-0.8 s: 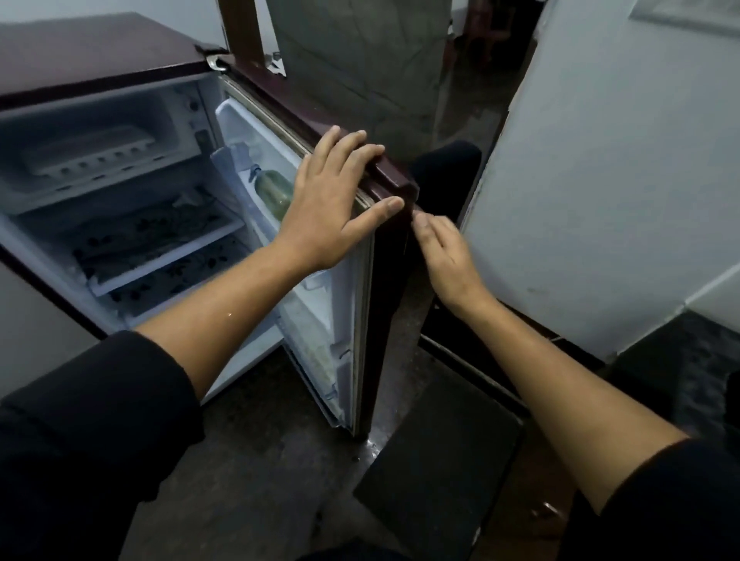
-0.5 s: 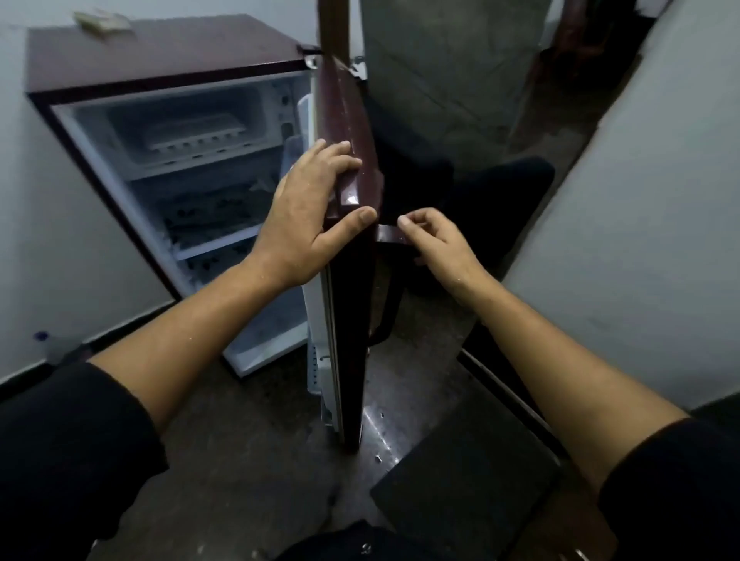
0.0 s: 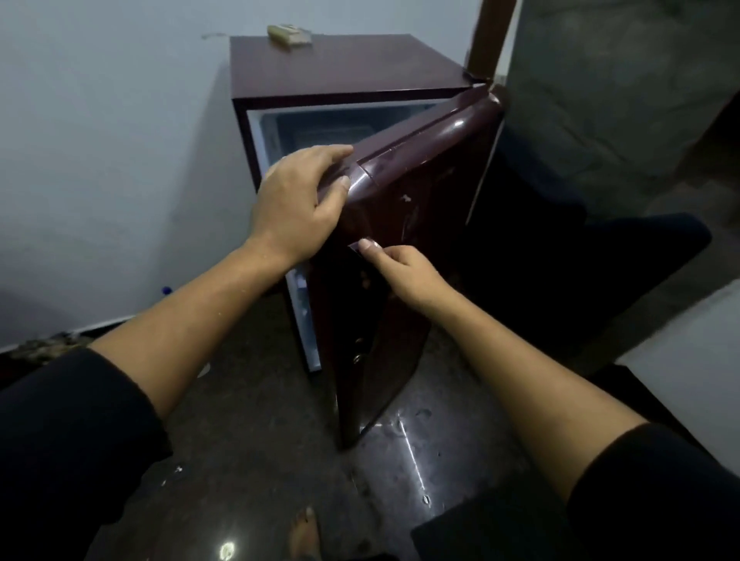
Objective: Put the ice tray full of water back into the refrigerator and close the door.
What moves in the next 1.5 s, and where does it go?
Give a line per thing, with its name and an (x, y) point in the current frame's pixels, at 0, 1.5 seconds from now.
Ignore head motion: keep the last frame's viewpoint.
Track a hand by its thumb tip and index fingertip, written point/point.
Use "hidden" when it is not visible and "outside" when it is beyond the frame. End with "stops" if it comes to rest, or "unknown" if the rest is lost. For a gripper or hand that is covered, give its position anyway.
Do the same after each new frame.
maroon refrigerator door: (393, 260) (344, 187)
left hand: (342, 171)/(344, 143) (260, 92)/(261, 101)
right hand: (355, 237)/(361, 276) (293, 86)/(304, 102)

